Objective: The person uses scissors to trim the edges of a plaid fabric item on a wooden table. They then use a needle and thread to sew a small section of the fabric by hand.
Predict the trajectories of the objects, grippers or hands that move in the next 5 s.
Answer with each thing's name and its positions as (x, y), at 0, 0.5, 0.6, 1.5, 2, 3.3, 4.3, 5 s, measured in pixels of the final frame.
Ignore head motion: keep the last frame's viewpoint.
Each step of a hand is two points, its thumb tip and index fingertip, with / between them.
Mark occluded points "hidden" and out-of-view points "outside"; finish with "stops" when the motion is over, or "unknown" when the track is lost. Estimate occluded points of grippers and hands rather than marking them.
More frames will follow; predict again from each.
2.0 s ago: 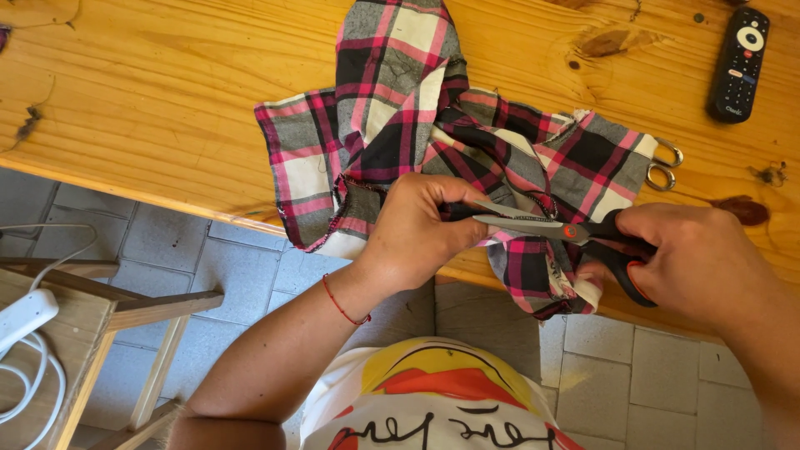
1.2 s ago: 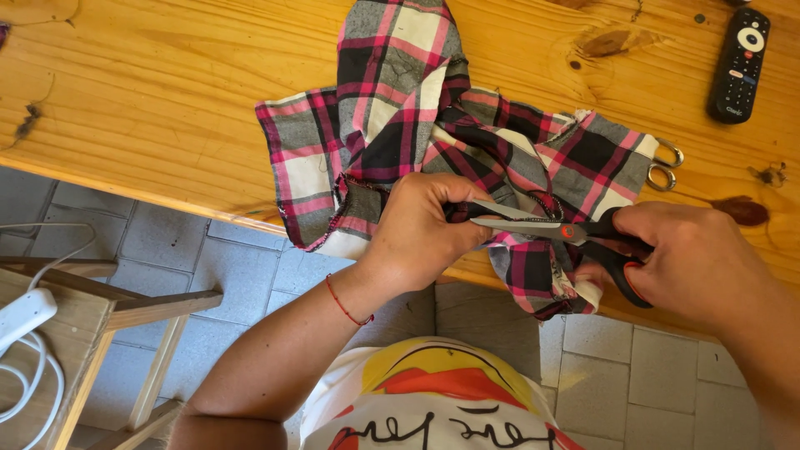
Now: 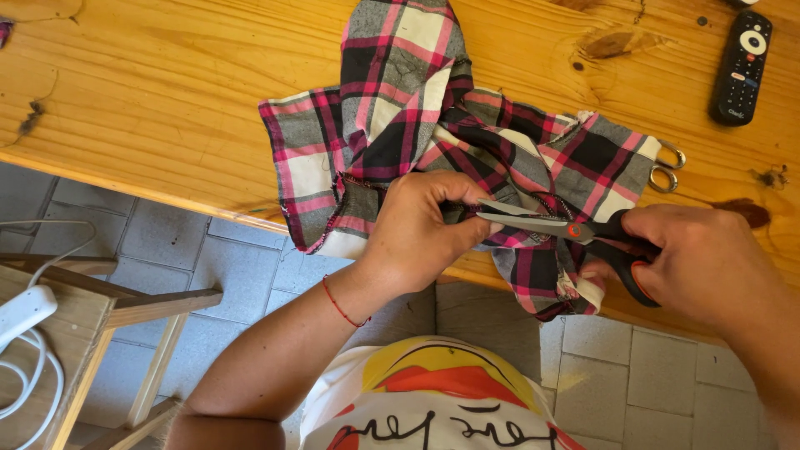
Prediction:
scissors with black and red handles: (581, 233) (585, 232) (586, 230) (579, 233) (575, 236) (567, 234) stops
left hand: (492, 222)/(493, 217) (395, 208)/(405, 209) (405, 192)/(428, 195) (489, 225)/(490, 209) (493, 227)/(495, 213) (493, 230)/(504, 213) (492, 236)/(501, 220) (480, 231)/(494, 216)
right hand: (650, 263)/(644, 258) (614, 261)/(655, 259) (590, 273)/(653, 260) (582, 274)/(649, 263) (581, 279)/(631, 262) (579, 272)/(640, 257) (585, 271)/(632, 257) (576, 274)/(633, 260)

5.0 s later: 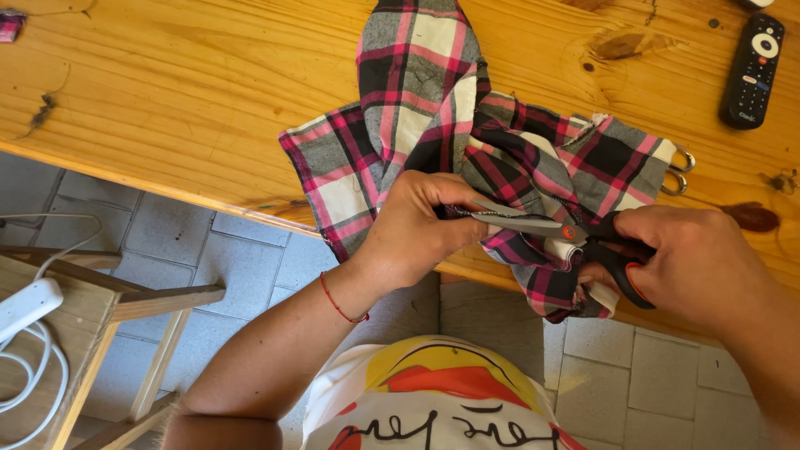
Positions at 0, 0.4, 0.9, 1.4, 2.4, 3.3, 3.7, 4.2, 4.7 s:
left hand: (490, 230)/(505, 216) (492, 228)/(504, 215) (493, 235)/(507, 219) (501, 237)/(508, 221) (419, 188)/(434, 184) (490, 231)/(492, 216) (491, 228)/(494, 214) (484, 225)/(491, 215) (481, 225)/(488, 213)
right hand: (584, 276)/(641, 262) (585, 276)/(640, 263) (581, 278)/(635, 261) (581, 275)/(632, 260) (589, 273)/(639, 259) (593, 269)/(643, 262) (620, 263)/(642, 261) (607, 263)/(642, 262) (585, 272)/(636, 262)

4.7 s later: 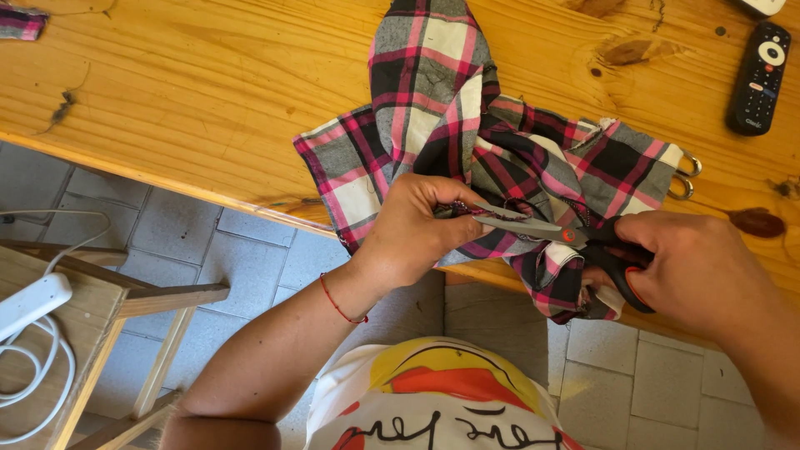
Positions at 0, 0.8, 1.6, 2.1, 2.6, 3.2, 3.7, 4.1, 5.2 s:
left hand: (489, 226)/(496, 213) (489, 224)/(494, 216) (490, 228)/(495, 217) (484, 223)/(490, 214) (461, 192)/(456, 222) (496, 227)/(500, 217) (494, 230)/(505, 212) (498, 229)/(503, 216) (485, 219)/(481, 213)
right hand: (591, 275)/(643, 265) (608, 273)/(620, 255) (587, 279)/(619, 255) (589, 276)/(631, 259) (611, 266)/(637, 258) (591, 274)/(639, 260) (584, 280)/(632, 260) (594, 277)/(617, 255) (624, 266)/(631, 256)

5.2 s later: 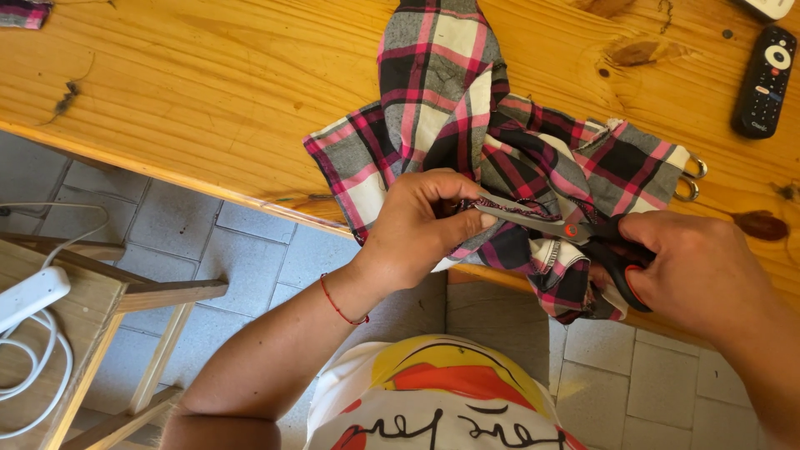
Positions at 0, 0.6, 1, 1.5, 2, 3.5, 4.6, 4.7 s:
left hand: (494, 217)/(490, 212) (482, 226)/(497, 222) (482, 223)/(490, 231) (490, 219)/(484, 210) (494, 227)/(501, 219) (493, 214)/(480, 228) (491, 225)/(500, 228) (489, 224)/(501, 226)
right hand: (629, 266)/(636, 257) (613, 268)/(631, 258) (606, 271)/(625, 255) (610, 268)/(623, 253) (590, 276)/(629, 257) (589, 277)/(618, 267) (641, 265)/(635, 246) (641, 266)/(635, 246)

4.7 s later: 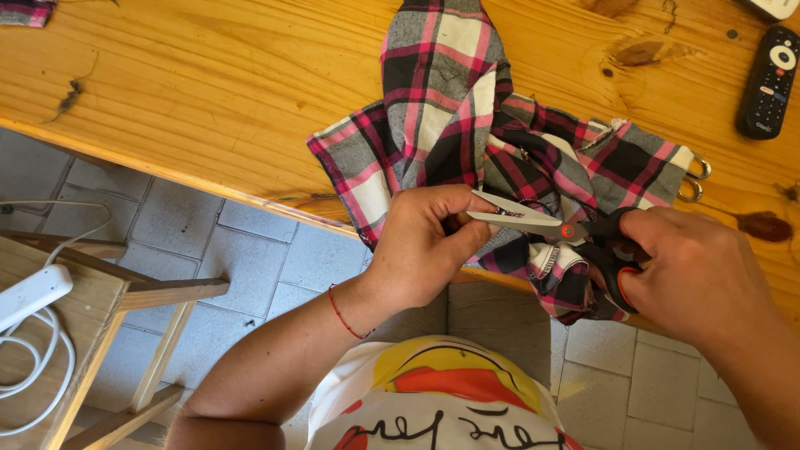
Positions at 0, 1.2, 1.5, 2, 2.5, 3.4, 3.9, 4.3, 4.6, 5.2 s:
pink, black and white plaid fabric: (490, 157) (490, 157) (491, 156) (493, 155) (492, 156) (473, 158) (455, 150) (451, 146) (454, 143) (419, 160)
scissors with black and red handles: (575, 233) (571, 229) (567, 231) (561, 231) (620, 182) (614, 122) stops
left hand: (491, 224)/(503, 226) (496, 222)/(511, 214) (497, 225)/(512, 213) (496, 225)/(513, 224) (486, 209)/(489, 211) (299, 133)/(313, 142) (235, 105)/(237, 114) (235, 70)/(226, 93) (410, 124)/(423, 99) (539, 217)/(557, 210)
right hand: (643, 267)/(638, 246) (638, 261)/(631, 239) (631, 263)/(623, 236) (609, 270)/(609, 241) (596, 243)/(630, 230) (540, 287)/(581, 205) (629, 225)/(597, 206) (591, 229)/(598, 205) (582, 219)/(584, 204) (572, 217)/(594, 205)

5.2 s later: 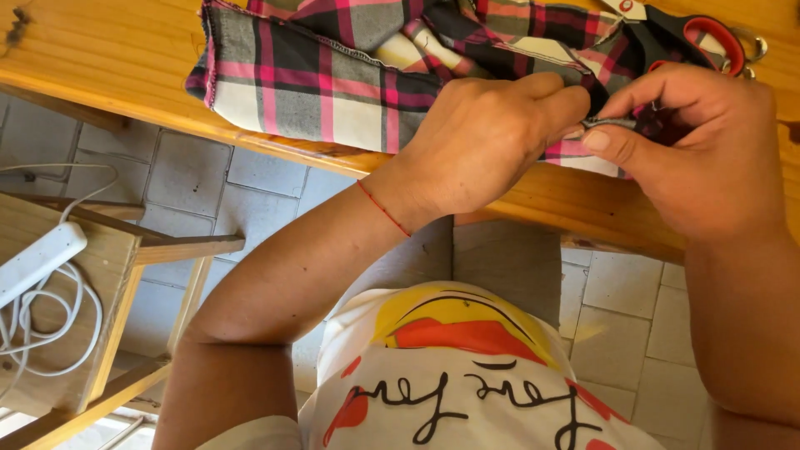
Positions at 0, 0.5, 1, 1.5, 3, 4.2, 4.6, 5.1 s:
pink, black and white plaid fabric: (400, 75) (406, 75) (459, 59) (446, 56) (429, 59) (452, 54) (427, 59) (448, 48)
left hand: (540, 134)/(559, 121) (525, 136)/(497, 132) (465, 87)/(471, 71) (571, 153)/(582, 158) (209, 35)/(205, 18) outside/(267, 11) (172, 19)/(182, 49) (611, 174)/(632, 115)
right hand: (580, 133)/(607, 116) (600, 154)/(640, 139) (594, 156)/(577, 150) (628, 178)/(635, 159) (650, 140)/(650, 138) (629, 150)/(631, 153) (643, 145)/(644, 164) (601, 152)/(597, 160)

